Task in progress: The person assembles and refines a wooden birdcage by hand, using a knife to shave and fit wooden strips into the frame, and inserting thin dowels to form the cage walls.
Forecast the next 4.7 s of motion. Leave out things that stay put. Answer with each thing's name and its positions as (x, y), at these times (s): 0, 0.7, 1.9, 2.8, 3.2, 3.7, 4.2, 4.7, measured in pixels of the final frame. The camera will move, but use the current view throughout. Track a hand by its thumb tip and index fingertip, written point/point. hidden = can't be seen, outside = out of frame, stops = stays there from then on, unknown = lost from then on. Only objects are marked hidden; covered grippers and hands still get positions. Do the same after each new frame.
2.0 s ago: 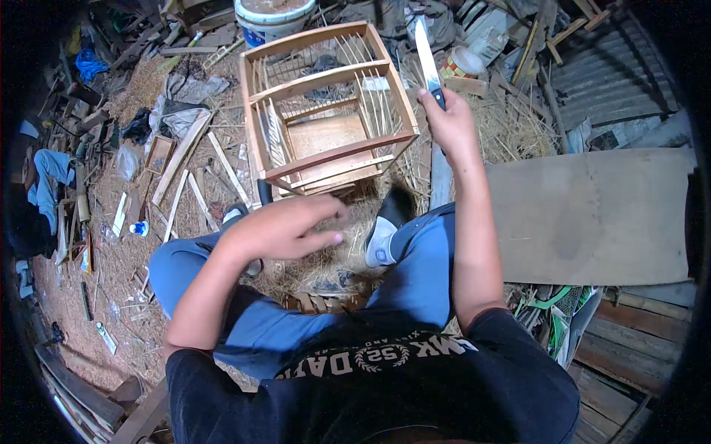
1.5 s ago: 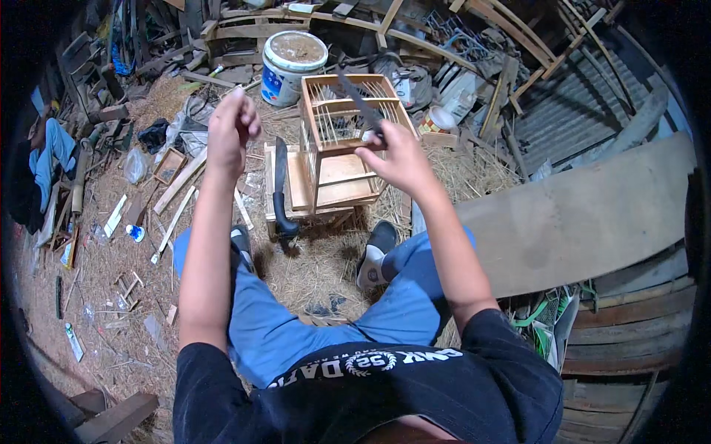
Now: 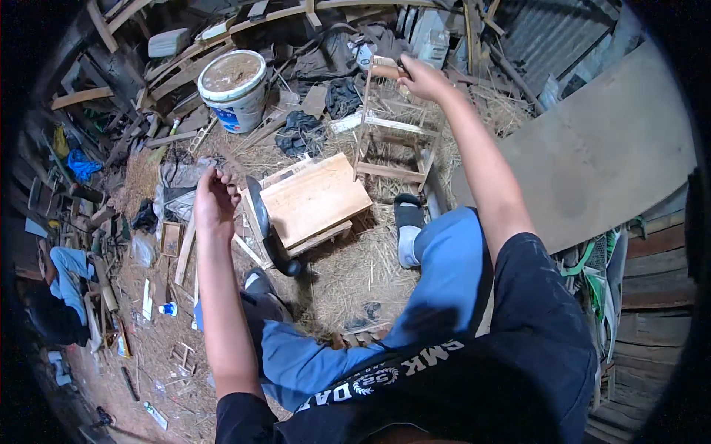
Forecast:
wooden birdcage: (398, 128) (382, 120) (388, 122) stops
small knife with dark handle: (391, 64) (366, 118) (303, 195) (322, 200) stops
flat bamboo strip: (247, 249) (247, 249) (247, 249) (247, 249) (247, 249) (247, 249) (223, 240) (220, 242)
left hand: (210, 164)/(218, 174) (222, 160)/(228, 169) (167, 288)/(177, 292) (156, 318)/(159, 321) (175, 322)/(176, 321) (170, 306)/(170, 303) (169, 303)/(169, 301) (166, 296)/(164, 293)
right hand: (400, 80)/(406, 69) (380, 132)/(378, 126) (304, 234)/(299, 210) (268, 304)/(266, 295) (256, 300)/(254, 289) (256, 282)/(253, 275) (263, 263)/(265, 254) (258, 257)/(260, 253)

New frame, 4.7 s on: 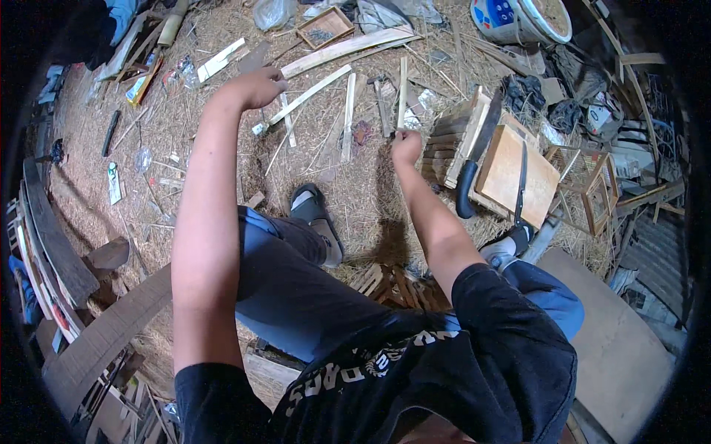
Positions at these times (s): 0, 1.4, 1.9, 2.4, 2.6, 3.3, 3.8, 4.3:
small knife with dark handle: (520, 184) (518, 169) (494, 159) (453, 130) (447, 123) (464, 123) (503, 121) hidden
flat bamboo strip: (402, 97) (562, 121) (526, 85) (483, 26) (475, 20) (469, 35) (485, 48) (474, 44)
left hand: (285, 86)/(275, 77) (600, 89)/(600, 90) (541, 38)/(555, 53) outside outside outside (505, 16)/(505, 18) (495, 14)/(492, 16)
right hand: (394, 133)/(398, 132) (541, 260)/(550, 239) (504, 207)/(516, 201) (470, 170)/(478, 161) (456, 159)/(468, 150) (499, 151)/(501, 153) (539, 137)/(538, 139) (489, 156)/(494, 154)

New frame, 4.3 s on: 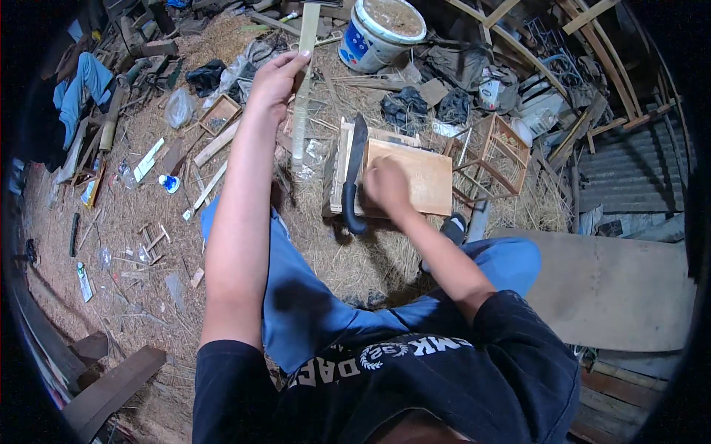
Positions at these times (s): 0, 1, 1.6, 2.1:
machete with black handle: (353, 173) (418, 129) (494, 134) (495, 136)
flat bamboo strip: (303, 85) (344, 73) (427, 143) (433, 158)
left hand: (307, 54)/(309, 56) (340, 53)/(335, 57) (426, 146)/(426, 133) (432, 157)/(432, 151)
right hand: (372, 172)/(377, 169) (411, 161)/(413, 157) (489, 179)/(470, 184) (491, 197)/(475, 202)

